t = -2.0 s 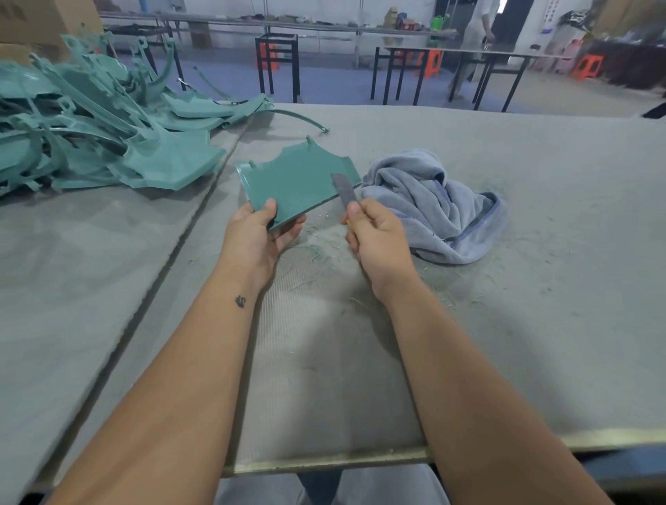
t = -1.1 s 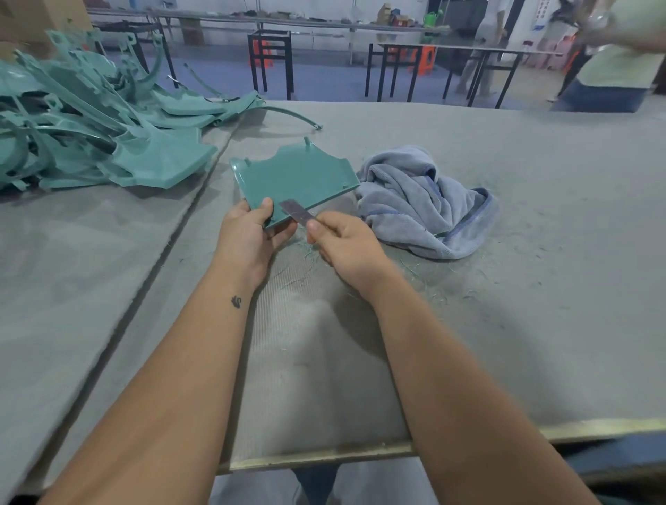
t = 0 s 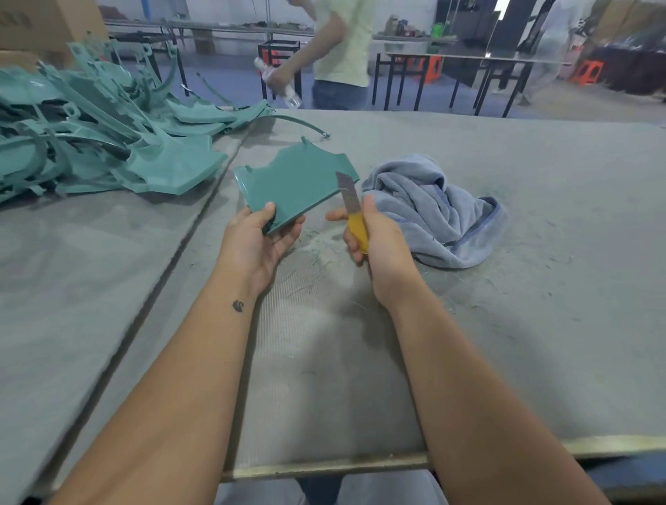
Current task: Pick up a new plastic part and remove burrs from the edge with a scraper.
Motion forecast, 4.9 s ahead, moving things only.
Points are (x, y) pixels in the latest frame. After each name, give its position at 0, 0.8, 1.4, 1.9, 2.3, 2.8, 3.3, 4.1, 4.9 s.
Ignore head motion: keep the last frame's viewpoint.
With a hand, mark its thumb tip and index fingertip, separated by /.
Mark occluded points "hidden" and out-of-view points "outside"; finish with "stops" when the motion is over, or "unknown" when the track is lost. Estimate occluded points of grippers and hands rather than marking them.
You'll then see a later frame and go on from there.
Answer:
teal plastic panel with curved arm: (295, 180) (306, 183) (309, 182) (309, 181) (303, 185) stops
yellow-handled scraper knife: (355, 213) (323, 232) (328, 230) (330, 227) (390, 206) (366, 208) (356, 213) (353, 208) (345, 216)
left hand: (273, 207)/(278, 197) (289, 210)/(295, 203) (290, 209)/(299, 200) (291, 210)/(299, 204) (283, 212)/(291, 207) stops
right hand: (362, 193)/(326, 221) (317, 232)/(313, 243) (323, 228)/(319, 239) (337, 222)/(332, 228) (390, 196)/(378, 202) (372, 197)/(363, 216) (349, 215)/(343, 219) (345, 212)/(338, 211) (339, 222)/(335, 227)

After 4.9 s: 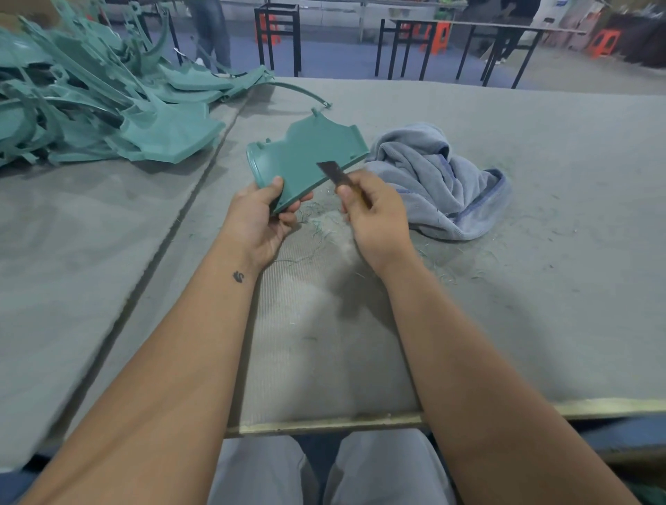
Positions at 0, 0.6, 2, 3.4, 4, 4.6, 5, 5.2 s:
teal plastic panel with curved arm: (304, 158) (306, 158) (318, 154) (275, 203) (329, 132) (293, 150) (329, 146) (328, 144)
yellow-handled scraper knife: (347, 185) (353, 176) (391, 175) (435, 176) (414, 175) (366, 178) (331, 185) (330, 191)
left hand: (280, 182)/(291, 177) (280, 182)/(291, 175) (293, 167)/(294, 161) (247, 191)/(267, 205) (265, 164)/(293, 184) (300, 190)/(313, 191) (312, 189)/(325, 206) (314, 190)/(319, 207)
right hand: (340, 191)/(336, 197) (347, 181)/(342, 184) (366, 167)/(360, 157) (428, 161)/(415, 168) (401, 158)/(389, 158) (358, 177)/(344, 193) (329, 182)/(327, 207) (326, 186)/(328, 212)

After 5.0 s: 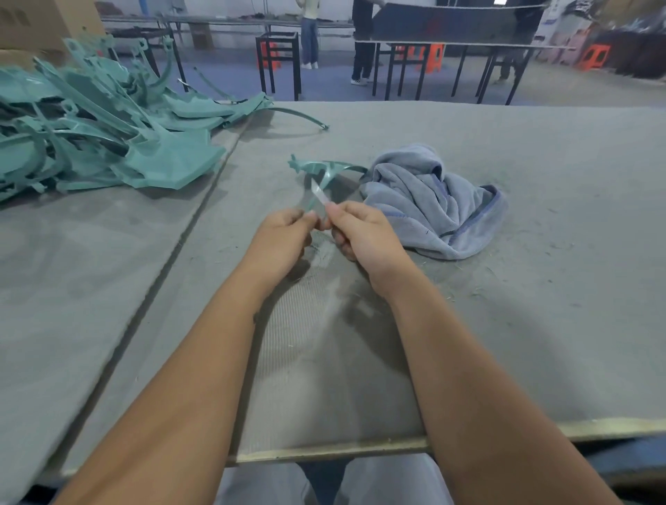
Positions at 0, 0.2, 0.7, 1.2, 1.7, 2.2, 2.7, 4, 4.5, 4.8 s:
teal plastic panel with curved arm: (326, 170) (325, 168) (329, 171) (323, 172) (361, 163) (371, 164) (372, 164) (371, 167) (366, 171) (354, 175)
yellow-handled scraper knife: (329, 207) (328, 213) (320, 218) (336, 208) (323, 214) (320, 213) (324, 206) (338, 203) (340, 204) (358, 196)
left hand: (311, 211)/(324, 228) (312, 213)/(318, 229) (327, 214)/(312, 234) (300, 208)/(316, 211) (313, 212)/(323, 215) (323, 211)/(328, 227) (325, 204)/(309, 237) (315, 194)/(333, 211) (315, 196)/(330, 217) (296, 198)/(312, 220)
right hand: (327, 204)/(325, 228) (324, 208)/(326, 234) (327, 224)/(329, 238) (336, 201)/(340, 227) (324, 207)/(322, 235) (325, 210)/(332, 236) (330, 204)/(336, 230) (340, 194)/(340, 221) (346, 194)/(346, 225) (362, 190)/(363, 217)

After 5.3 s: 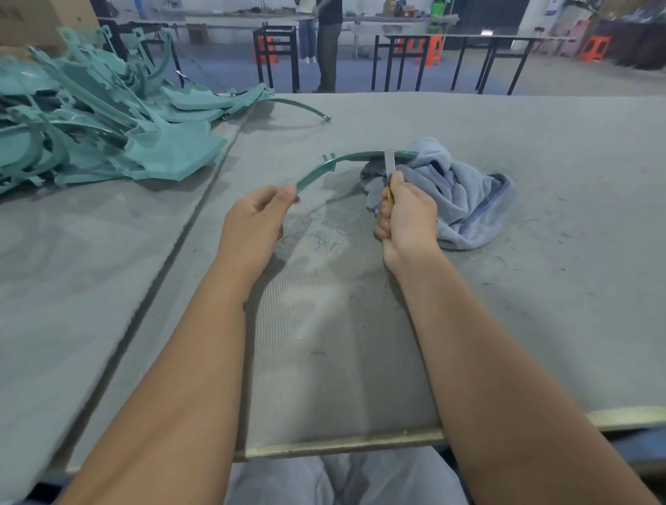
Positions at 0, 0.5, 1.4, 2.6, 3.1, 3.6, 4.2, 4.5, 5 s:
teal plastic panel with curved arm: (352, 157) (341, 161) (341, 168) (343, 174) stops
yellow-handled scraper knife: (390, 181) (396, 177) (400, 184) (388, 187) (385, 187) stops
left hand: (290, 183)/(302, 201) (283, 186)/(292, 178) (299, 189)/(300, 204) (299, 188)/(302, 203) (301, 189)/(306, 200) (303, 191)/(309, 198) (306, 193)/(314, 197) stops
right hand: (391, 174)/(389, 196) (401, 166)/(379, 185) (402, 182)/(391, 194) (396, 188)/(389, 202) (390, 187)/(384, 206) (388, 188)/(385, 206) (377, 189)/(375, 207) stops

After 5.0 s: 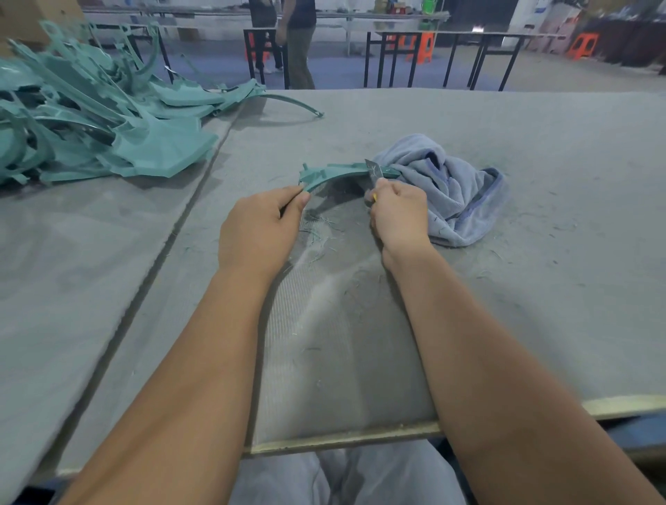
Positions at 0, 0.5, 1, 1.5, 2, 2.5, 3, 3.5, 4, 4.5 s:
teal plastic panel with curved arm: (336, 171) (340, 171) (326, 168) (306, 141) (322, 132) (343, 140) (340, 143) (340, 150) (336, 156) (325, 140)
yellow-handled scraper knife: (376, 184) (338, 207) (375, 174) (354, 178) (329, 184) (320, 197) (333, 190) (326, 189) (317, 199) (324, 196)
left hand: (302, 188)/(308, 191) (300, 186)/(304, 195) (274, 202)/(290, 216) (289, 181)/(306, 174) (311, 184)/(326, 185) (334, 194)/(317, 206) (335, 193)/(333, 204) (311, 198)/(331, 209) (325, 197)/(321, 213) (278, 182)/(314, 178)
right hand: (375, 185)/(373, 202) (341, 199)/(346, 216) (379, 166)/(365, 181) (361, 163)/(331, 182) (325, 186)/(337, 207) (323, 205)/(324, 214) (327, 191)/(337, 208) (325, 187)/(332, 211) (320, 196)/(329, 214) (315, 190)/(336, 217)

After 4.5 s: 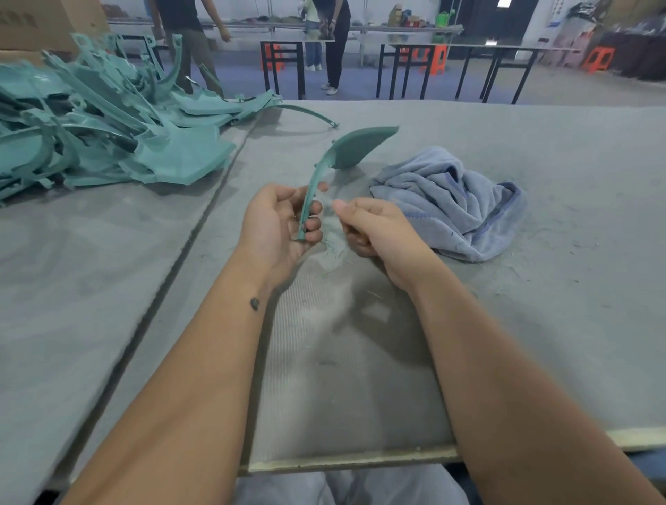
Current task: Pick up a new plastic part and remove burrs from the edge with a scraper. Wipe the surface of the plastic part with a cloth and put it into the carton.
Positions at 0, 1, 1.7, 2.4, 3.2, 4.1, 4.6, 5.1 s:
teal plastic panel with curved arm: (343, 152) (370, 157) (362, 162) (360, 159) (300, 135) (301, 125) (288, 113) (383, 159)
yellow-handled scraper knife: (341, 208) (340, 211) (366, 187) (387, 182) (357, 257) stops
blue-grey cloth: (446, 204) (446, 204) (446, 204) (446, 204) (445, 194) (439, 184) (439, 206) (441, 206)
left hand: (295, 193)/(330, 190) (330, 220)/(338, 218) (333, 206)/(345, 223) (326, 206)/(340, 204) (252, 186)/(273, 183) (262, 187)/(281, 185) (255, 177)/(276, 176) (334, 229)/(357, 200)
right hand: (332, 202)/(352, 229) (339, 207)/(350, 228) (366, 188)/(370, 209) (387, 183)/(392, 204) (457, 153)/(441, 156) (453, 143)/(443, 139) (413, 190)/(395, 190) (393, 177)/(389, 179)

